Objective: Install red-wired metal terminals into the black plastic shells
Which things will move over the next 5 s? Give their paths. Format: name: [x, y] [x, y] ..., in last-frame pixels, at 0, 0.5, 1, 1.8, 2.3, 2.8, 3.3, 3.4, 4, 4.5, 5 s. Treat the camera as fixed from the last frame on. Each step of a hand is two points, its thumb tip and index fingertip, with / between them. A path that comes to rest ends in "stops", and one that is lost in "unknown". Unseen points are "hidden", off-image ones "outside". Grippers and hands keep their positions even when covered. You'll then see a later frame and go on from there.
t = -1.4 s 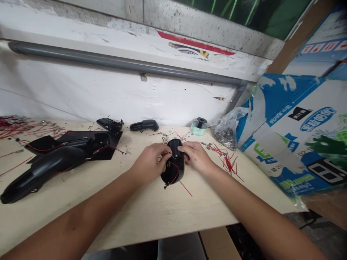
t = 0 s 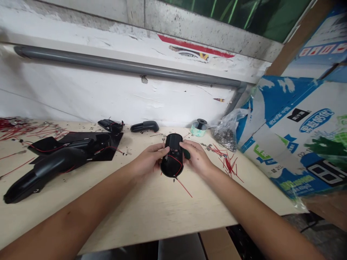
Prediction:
black plastic shell with red wire: [173, 155] [170, 152] [171, 154] [173, 158] [169, 155] [168, 155] [165, 150] [165, 150] [167, 149] [164, 147] [154, 141]
small green hand tool: [186, 153] [181, 144] [178, 155] [176, 161] [187, 146] [187, 148] [187, 152] [186, 153] [185, 155] [184, 163] [185, 170]
red wire with metal terminal: [184, 188] [184, 188] [184, 188] [184, 188] [184, 188] [184, 188] [184, 188] [184, 188] [184, 188] [184, 188] [176, 177]
left hand: [173, 148]/[177, 149] [168, 147]/[171, 144] [169, 149]/[173, 146] [173, 151]/[175, 151] [168, 147]/[174, 146] [169, 150]/[172, 144] [167, 146]/[167, 141] [167, 146]/[167, 141] [167, 143]/[168, 140] [165, 142]/[165, 139] [154, 139]/[154, 135]
right hand: [180, 144]/[183, 150] [177, 145]/[177, 141] [174, 149]/[174, 146] [172, 152]/[174, 152] [183, 140]/[183, 142] [177, 144]/[180, 146] [174, 152]/[175, 154] [173, 154]/[173, 155] [171, 156]/[171, 160] [169, 159]/[168, 166] [180, 183]/[181, 182]

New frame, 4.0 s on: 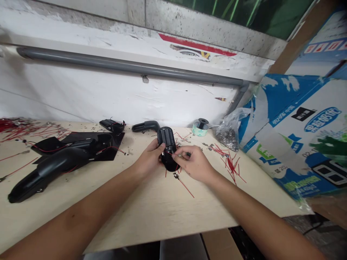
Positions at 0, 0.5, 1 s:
black plastic shell with red wire: [169, 149] [166, 147] [156, 141]
small green hand tool: [187, 155] [187, 164] [187, 170]
red wire with metal terminal: [186, 188] [186, 188] [179, 177]
left hand: [169, 143]/[170, 140] [167, 142]/[167, 139] [156, 138]/[156, 135]
right hand: [173, 156]/[173, 160] [171, 159]/[170, 166] [182, 183]/[184, 182]

